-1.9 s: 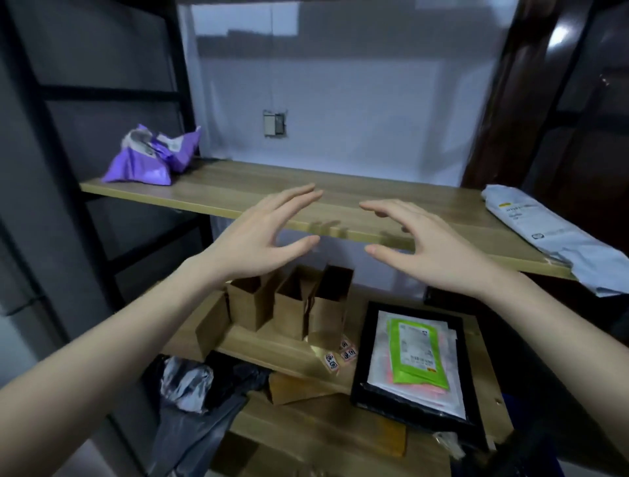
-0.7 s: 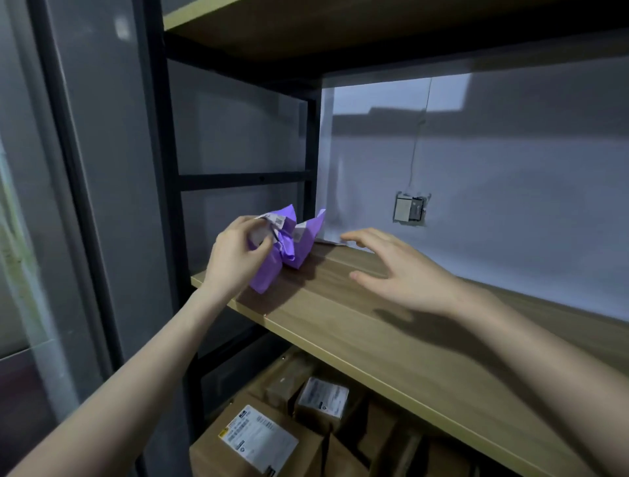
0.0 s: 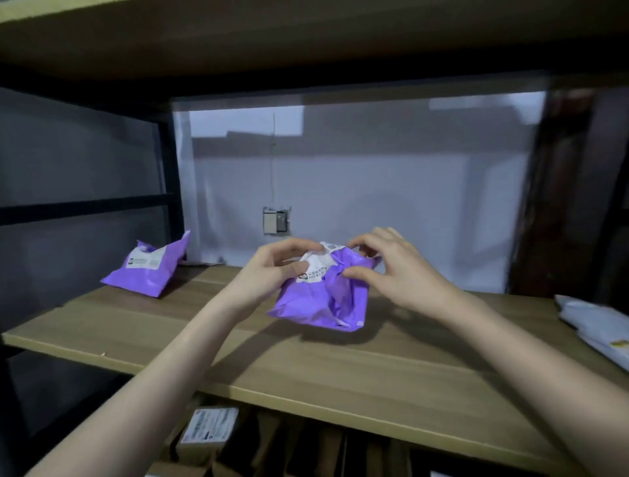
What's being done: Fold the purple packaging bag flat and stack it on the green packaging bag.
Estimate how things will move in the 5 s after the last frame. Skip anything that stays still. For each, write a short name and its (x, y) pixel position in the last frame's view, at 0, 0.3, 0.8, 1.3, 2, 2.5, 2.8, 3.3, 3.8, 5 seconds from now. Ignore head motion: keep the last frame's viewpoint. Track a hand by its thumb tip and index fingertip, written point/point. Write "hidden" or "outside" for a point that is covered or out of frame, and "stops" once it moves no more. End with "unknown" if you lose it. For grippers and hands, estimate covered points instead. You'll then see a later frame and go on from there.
purple mailer bag: (324, 292) (384, 309) (420, 304) (428, 317) (420, 294) (433, 336) (424, 348) (421, 347) (428, 354) outside
left hand: (308, 269)/(322, 256) (372, 263)/(380, 277) (377, 271)/(366, 282) (407, 245)/(394, 237) (376, 290)/(384, 268) (400, 273)/(406, 268) (415, 306)/(422, 305) (420, 308)/(425, 312) (409, 310)/(376, 291) outside
right hand: (340, 270)/(344, 252) (392, 278)/(412, 280) (431, 263)/(455, 269) (407, 261)/(413, 263) (479, 276)/(469, 283) (446, 283)/(431, 266) (414, 315)/(405, 319) (411, 327)/(407, 314) (419, 333)/(419, 315) outside

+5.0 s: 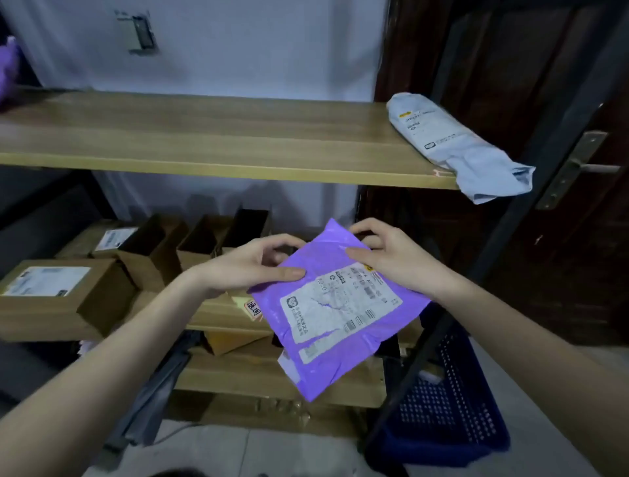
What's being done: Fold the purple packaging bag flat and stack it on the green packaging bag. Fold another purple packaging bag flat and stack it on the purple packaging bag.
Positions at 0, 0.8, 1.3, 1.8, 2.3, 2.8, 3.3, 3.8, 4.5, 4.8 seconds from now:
purple mailer bag: (336, 308) (337, 278) (331, 282) (331, 284) (333, 274) stops
purple mailer bag: (7, 67) (7, 67) (7, 67) (7, 67) (7, 67) (7, 67) (7, 67) (7, 67) outside (2, 60)
left hand: (303, 276)/(310, 255) (317, 272)/(308, 251) (330, 283)/(331, 261) (330, 283)/(328, 266) (318, 280)/(315, 239) (253, 247)/(263, 198) (36, 122)/(42, 63) outside (14, 83)/outside outside
right hand: (344, 253)/(342, 239) (353, 287)/(362, 271) (333, 287)/(338, 269) (332, 288)/(337, 270) (335, 283)/(337, 252) (284, 246)/(273, 207) (150, 122)/(122, 81) (36, 58)/(14, 30) (22, 52)/outside (39, 44)/(17, 23)

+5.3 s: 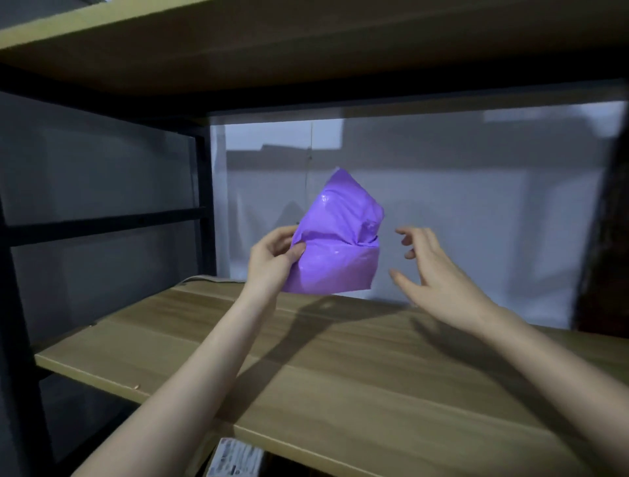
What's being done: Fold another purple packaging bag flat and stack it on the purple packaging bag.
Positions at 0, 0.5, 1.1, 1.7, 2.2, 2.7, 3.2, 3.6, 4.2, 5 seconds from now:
purple mailer bag: (336, 239) (455, 295) (443, 302) (438, 275) (440, 310) (435, 355) (435, 366) stops
left hand: (300, 247)/(306, 232) (402, 294)/(413, 271) (395, 258)/(395, 264) (373, 270)/(349, 231) (394, 271)/(404, 278) (364, 255)/(392, 262) (424, 336)/(429, 311) unknown
right hand: (389, 269)/(393, 232) (494, 266)/(464, 282) (511, 274)/(502, 300) (496, 305)/(502, 300) (500, 303)/(482, 299) (552, 296)/(516, 301) (439, 350)/(431, 319) (438, 353)/(429, 320) (436, 357)/(425, 326) (433, 363)/(424, 330)

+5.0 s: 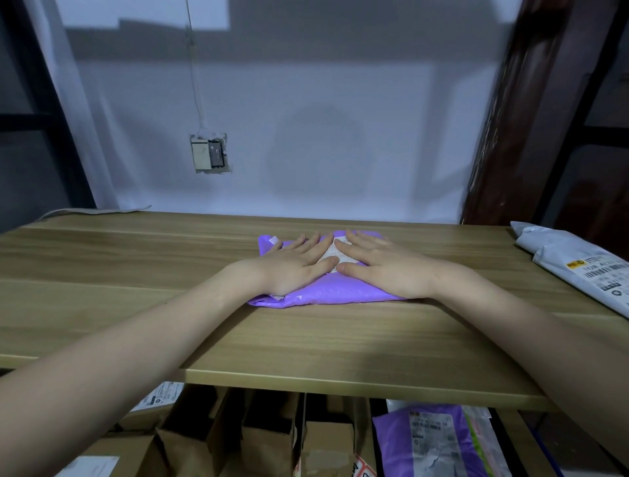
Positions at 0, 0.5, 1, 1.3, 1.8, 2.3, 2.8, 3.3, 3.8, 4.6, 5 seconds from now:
purple mailer bag: (332, 270) (330, 268) (408, 312) (485, 366) outside outside (452, 444) (439, 442) (437, 442) (438, 443) (441, 448)
stack of green, pink, white and black bags: (484, 443) (484, 443) (484, 443) (484, 443) (484, 443) (484, 443) (484, 443) (484, 443) (484, 443) (484, 443) outside
left hand: (334, 264)/(331, 241) (337, 259)/(323, 224) (342, 272)/(315, 225) (392, 280)/(395, 241) outside outside (442, 466)/(400, 422) (442, 455)/(432, 423) (440, 453)/(429, 424) (420, 446)/(365, 432) (437, 470)/(412, 464)
right hand: (336, 265)/(331, 236) (336, 265)/(331, 241) (423, 309)/(424, 268) (544, 355)/(556, 265) outside outside (482, 460)/(485, 406) (454, 460)/(443, 429) (451, 458)/(439, 430) (486, 441)/(500, 430) (483, 460)/(500, 460)

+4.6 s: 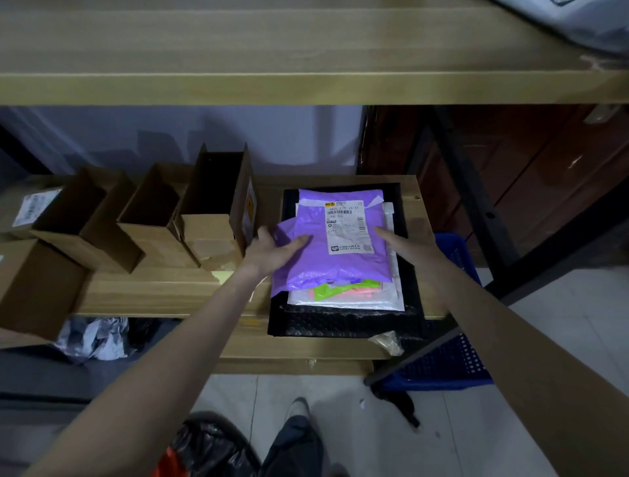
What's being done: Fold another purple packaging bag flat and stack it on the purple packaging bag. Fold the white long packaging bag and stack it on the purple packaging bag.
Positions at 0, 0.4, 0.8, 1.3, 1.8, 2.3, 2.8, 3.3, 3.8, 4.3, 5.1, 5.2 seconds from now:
purple mailer bag: (340, 237) (344, 242) (347, 240) (320, 241) stops
long white mailer bag: (580, 20) (580, 20) (580, 20) (580, 20) (580, 20) outside (508, 126) (427, 429) outside outside outside outside
stack of green, pink, white and black bags: (346, 290) (347, 296) (348, 298) (326, 296) (334, 298) stops
left hand: (309, 235)/(270, 233) (322, 252)/(307, 251) (327, 250)/(284, 239) (297, 244)/(262, 234) (384, 196)/(385, 127) outside outside (412, 340)/(405, 286) (497, 400)/(514, 351) outside/(561, 449) outside/(405, 457) outside/(398, 465)
right hand: (368, 225)/(399, 223) (369, 243)/(394, 246) (364, 249)/(399, 239) (361, 249)/(381, 231) (465, 172)/(441, 139) outside outside (529, 367)/(516, 307) (527, 377)/(530, 325) outside outside/(428, 468) outside/(419, 466)

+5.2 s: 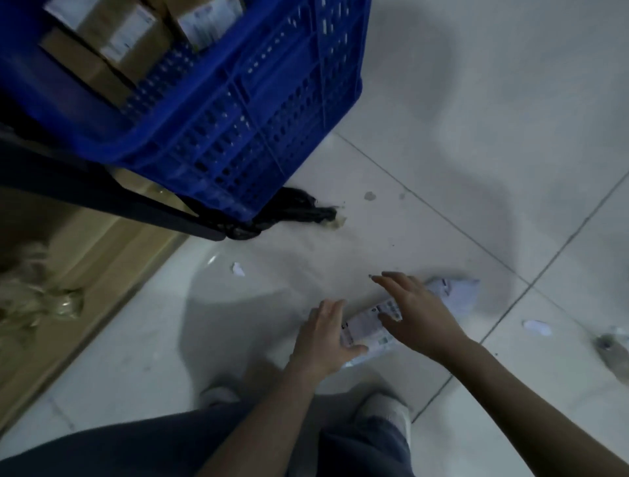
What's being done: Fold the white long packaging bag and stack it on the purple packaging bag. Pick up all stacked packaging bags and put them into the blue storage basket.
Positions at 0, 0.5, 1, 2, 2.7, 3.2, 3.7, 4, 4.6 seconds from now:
long white mailer bag: (383, 325) (362, 290) hidden hidden hidden hidden hidden hidden hidden
left hand: (366, 342)/(345, 296) (325, 305)/(317, 290) unknown
right hand: (375, 310)/(369, 269) (353, 302)/(345, 267) unknown

